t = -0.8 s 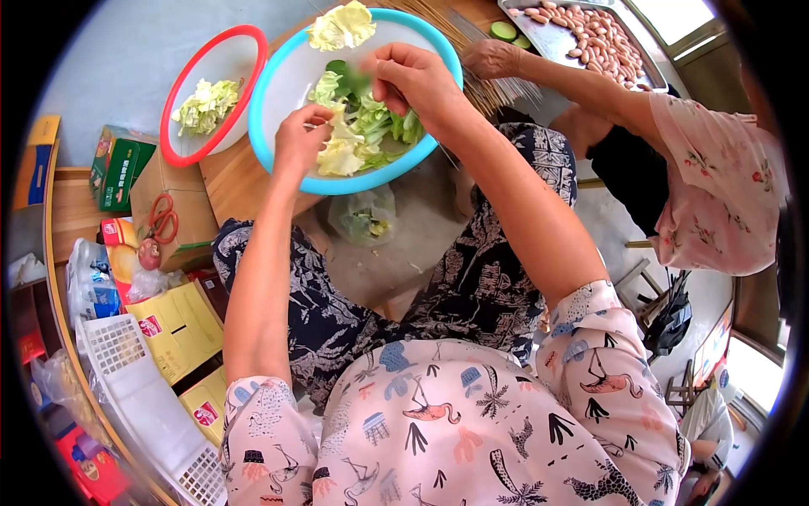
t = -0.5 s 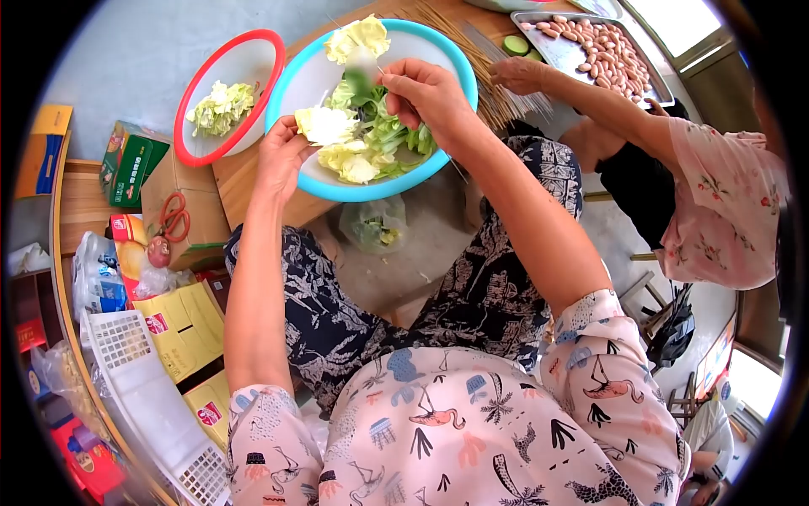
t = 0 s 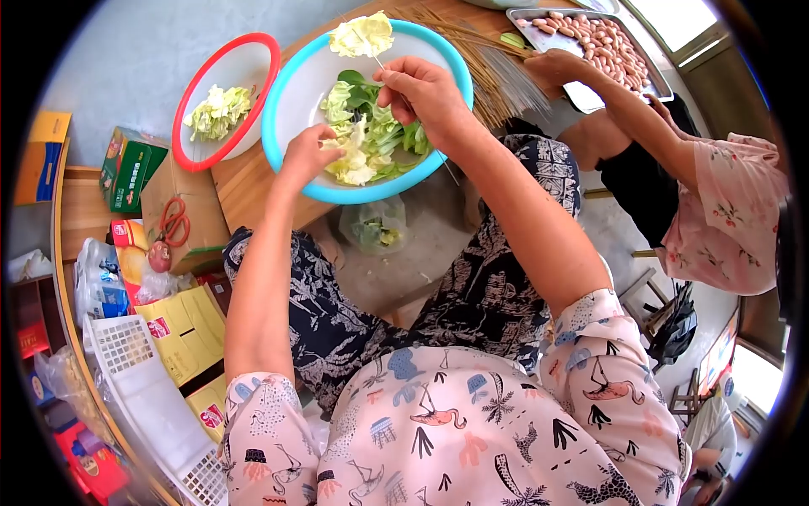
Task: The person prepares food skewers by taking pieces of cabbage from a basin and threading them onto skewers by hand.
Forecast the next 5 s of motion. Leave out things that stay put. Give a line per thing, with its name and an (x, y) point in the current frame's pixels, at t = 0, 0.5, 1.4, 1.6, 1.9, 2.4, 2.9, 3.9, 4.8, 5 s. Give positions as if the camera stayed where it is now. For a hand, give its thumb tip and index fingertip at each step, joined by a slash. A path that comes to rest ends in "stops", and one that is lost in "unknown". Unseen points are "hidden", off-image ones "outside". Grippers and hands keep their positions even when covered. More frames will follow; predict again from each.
thin skewer with threaded cabbage: (363, 38) (355, 44) (307, 118) (311, 106) (306, 98) (285, 135) (286, 153) stops
pale cabbage leaf piece: (338, 137) (324, 128) (264, 147) (283, 158) (294, 136) (249, 130) stops
left hand: (339, 151)/(332, 136) (318, 142)/(315, 133) (266, 152)/(263, 137) (285, 159)/(287, 138) (280, 138)/(286, 121) (249, 139)/(245, 131) (241, 138)/(237, 131) (244, 138)/(239, 129) (249, 144)/(252, 135) (236, 143)/(247, 136)
right hand: (384, 72)/(378, 79) (379, 81)/(376, 87) (345, 140)/(341, 146) (331, 134)/(334, 135) (314, 142)/(323, 139) (319, 153)/(309, 160) (320, 172)/(311, 180) stops

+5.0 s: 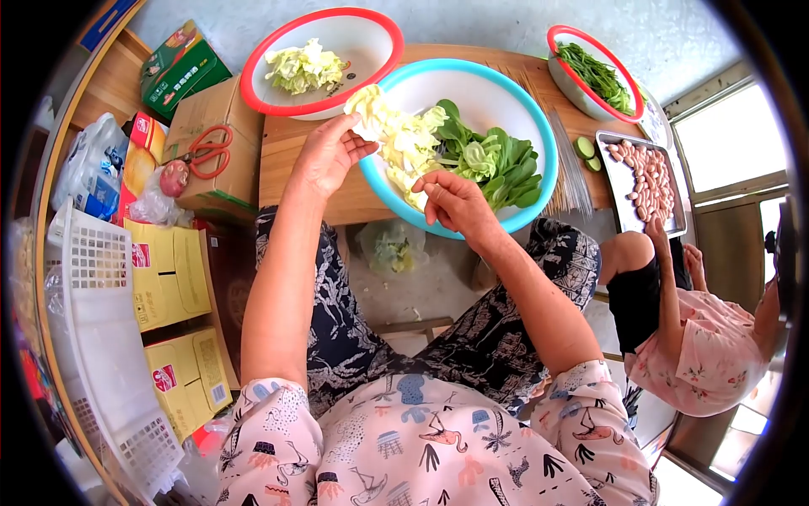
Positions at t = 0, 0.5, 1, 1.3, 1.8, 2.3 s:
pale cabbage leaf piece: (368, 110) (373, 121) (364, 116) (367, 120) (371, 118) (378, 127)
left hand: (357, 114)/(366, 113) (364, 123)/(372, 124) (372, 126)/(374, 124) (377, 131)/(378, 128) (363, 116)/(373, 117) (370, 123)/(378, 129)

